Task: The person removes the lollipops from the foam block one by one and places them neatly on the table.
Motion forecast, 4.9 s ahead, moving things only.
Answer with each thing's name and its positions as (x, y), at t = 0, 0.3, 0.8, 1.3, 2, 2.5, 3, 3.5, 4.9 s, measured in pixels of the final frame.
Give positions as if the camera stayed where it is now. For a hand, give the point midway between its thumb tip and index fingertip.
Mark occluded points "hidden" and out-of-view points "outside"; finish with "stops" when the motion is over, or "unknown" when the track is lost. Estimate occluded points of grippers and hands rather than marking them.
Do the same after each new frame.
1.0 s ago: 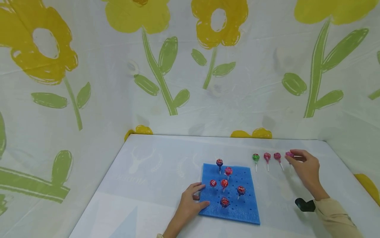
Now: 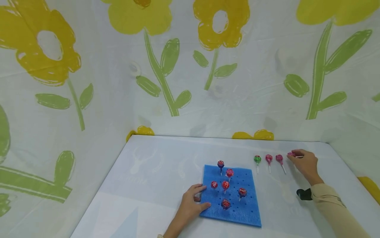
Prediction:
right hand: (291, 154) (291, 158) (292, 159) (294, 159) (288, 158) (279, 159) (268, 166) (258, 175) (238, 196)

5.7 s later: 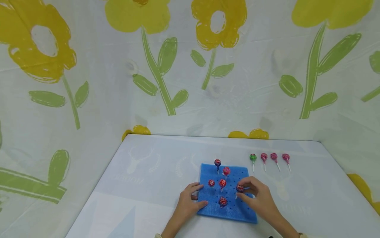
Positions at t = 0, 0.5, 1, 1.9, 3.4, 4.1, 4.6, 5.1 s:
dark purple lollipop: (240, 189) (247, 181) (265, 171) (285, 161) (305, 152) (303, 154) (300, 156) (300, 157)
right hand: (237, 190) (245, 181) (262, 171) (282, 161) (303, 152) (302, 155) (300, 158) (301, 158)

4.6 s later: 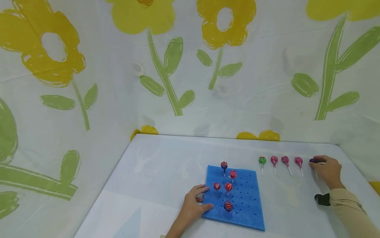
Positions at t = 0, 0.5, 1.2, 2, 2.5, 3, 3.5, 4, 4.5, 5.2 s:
right hand: (315, 162) (316, 163) (315, 160) (300, 158) (290, 160) (282, 162) (273, 165) (262, 170) (251, 173) (238, 175)

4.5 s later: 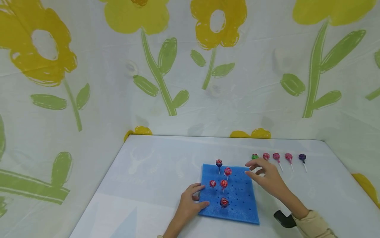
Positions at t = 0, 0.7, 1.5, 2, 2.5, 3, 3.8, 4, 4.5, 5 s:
pink lollipop: (228, 173) (228, 173) (227, 172) (230, 169) (240, 166) (249, 164) (258, 166) (260, 168) (260, 173) (259, 177)
right hand: (245, 170) (233, 172) (224, 172) (228, 170) (237, 166) (247, 163) (257, 166) (258, 167) (258, 171) (258, 177)

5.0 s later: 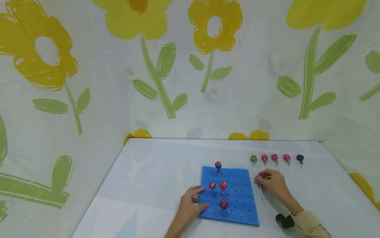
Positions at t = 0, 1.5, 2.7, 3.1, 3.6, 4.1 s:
right hand: (257, 178) (256, 177) (242, 165) (234, 165) (223, 164) (215, 168)

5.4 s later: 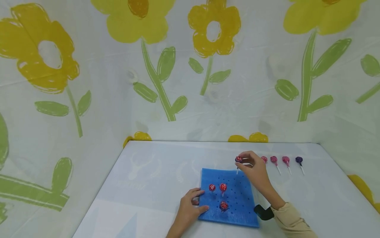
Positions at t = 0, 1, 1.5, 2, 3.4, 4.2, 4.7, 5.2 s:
dark purple lollipop: (239, 160) (260, 164) (267, 168) (270, 173) (269, 179) (270, 179) hidden hidden
right hand: (237, 160) (259, 164) (265, 168) (268, 171) (268, 180) (270, 178) (263, 173) (249, 175)

